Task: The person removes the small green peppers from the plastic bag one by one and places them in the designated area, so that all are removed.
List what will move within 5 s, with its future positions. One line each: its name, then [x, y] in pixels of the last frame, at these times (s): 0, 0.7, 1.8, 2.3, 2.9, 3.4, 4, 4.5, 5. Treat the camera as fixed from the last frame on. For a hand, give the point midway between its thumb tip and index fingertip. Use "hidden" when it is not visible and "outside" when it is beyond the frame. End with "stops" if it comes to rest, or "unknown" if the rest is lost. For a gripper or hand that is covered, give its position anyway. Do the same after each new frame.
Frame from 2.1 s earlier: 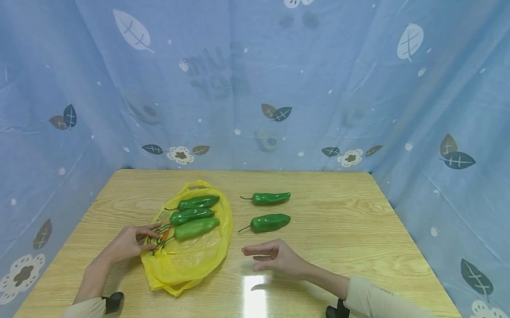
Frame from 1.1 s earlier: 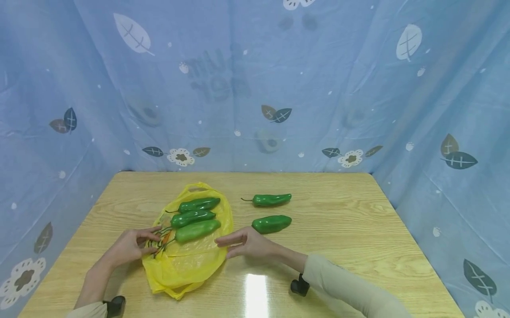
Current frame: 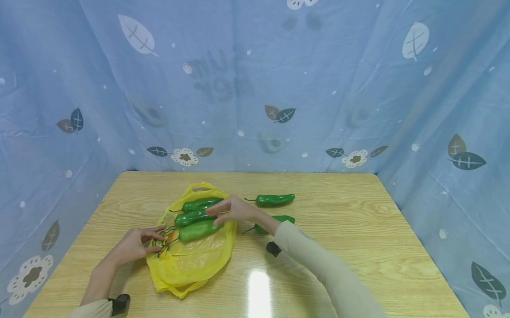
light green pepper: [200, 231] [201, 230] [214, 224] [230, 217] [244, 227] [254, 238] [269, 258] [278, 274] [284, 286]
right hand: [210, 219] [207, 224] [220, 223] [237, 218] [253, 228] [265, 239] [280, 258] [289, 274] [295, 286]

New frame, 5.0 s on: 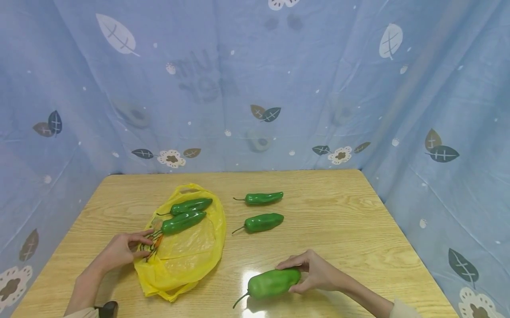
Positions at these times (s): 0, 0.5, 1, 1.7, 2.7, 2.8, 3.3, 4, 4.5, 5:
light green pepper: [273, 283] [277, 279] [274, 265] [274, 243] [272, 241] stops
right hand: [284, 281] [287, 278] [283, 264] [283, 244] [281, 241] [280, 241] [284, 236] [275, 219] [272, 229] [266, 242]

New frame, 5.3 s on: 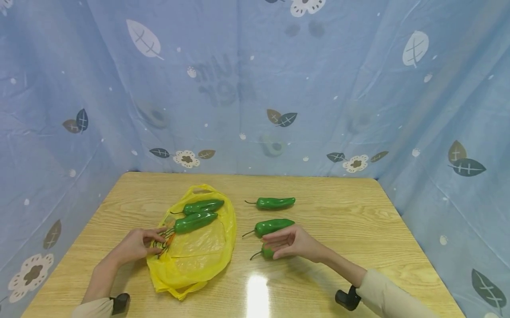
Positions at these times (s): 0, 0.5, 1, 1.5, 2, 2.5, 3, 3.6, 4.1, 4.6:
dark green pepper without stem: [195, 222] [195, 222] [195, 222] [195, 222] [195, 222] [195, 222] [191, 224] [184, 227] [184, 228] [196, 222]
right hand: [270, 249] [257, 240] [245, 222] [235, 211] [221, 208] [212, 215] [206, 220] [198, 226] [194, 226] [204, 220]

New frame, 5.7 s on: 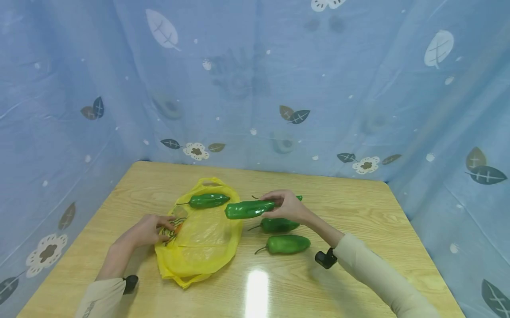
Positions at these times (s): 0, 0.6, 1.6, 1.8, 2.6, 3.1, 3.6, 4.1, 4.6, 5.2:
dark green pepper without stem: [249, 209] [276, 221] [305, 265] [310, 270] [342, 267] [345, 262] [345, 246] [344, 225] [339, 206] [328, 201]
right hand: [262, 209] [289, 224] [321, 266] [326, 271] [358, 269] [360, 264] [359, 251] [357, 229] [351, 209] [339, 202]

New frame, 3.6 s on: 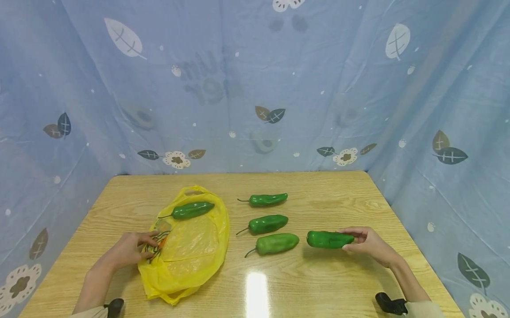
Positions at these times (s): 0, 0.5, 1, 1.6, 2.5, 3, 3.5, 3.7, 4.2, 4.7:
dark green pepper without stem: [330, 239] [328, 218] [322, 200] [311, 196] [313, 200] [310, 199] stops
right hand: [344, 242] [341, 221] [334, 201] [323, 196] [321, 199] [321, 197] [324, 183] [328, 169] [324, 175] [309, 188]

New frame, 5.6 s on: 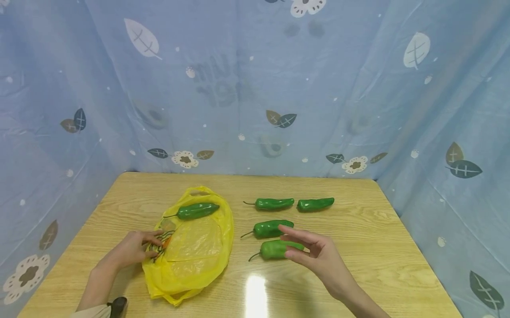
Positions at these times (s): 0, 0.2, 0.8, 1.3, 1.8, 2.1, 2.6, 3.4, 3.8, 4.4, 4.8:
dark green pepper with stem: [198, 210] [198, 210] [198, 210] [198, 210] [198, 210] [198, 210] [198, 210] [194, 214] [195, 213] [206, 207] [218, 209]
right hand: [285, 240] [278, 249] [249, 241] [233, 230] [220, 217] [216, 205] [213, 205] [203, 211] [203, 210] [215, 205] [229, 209]

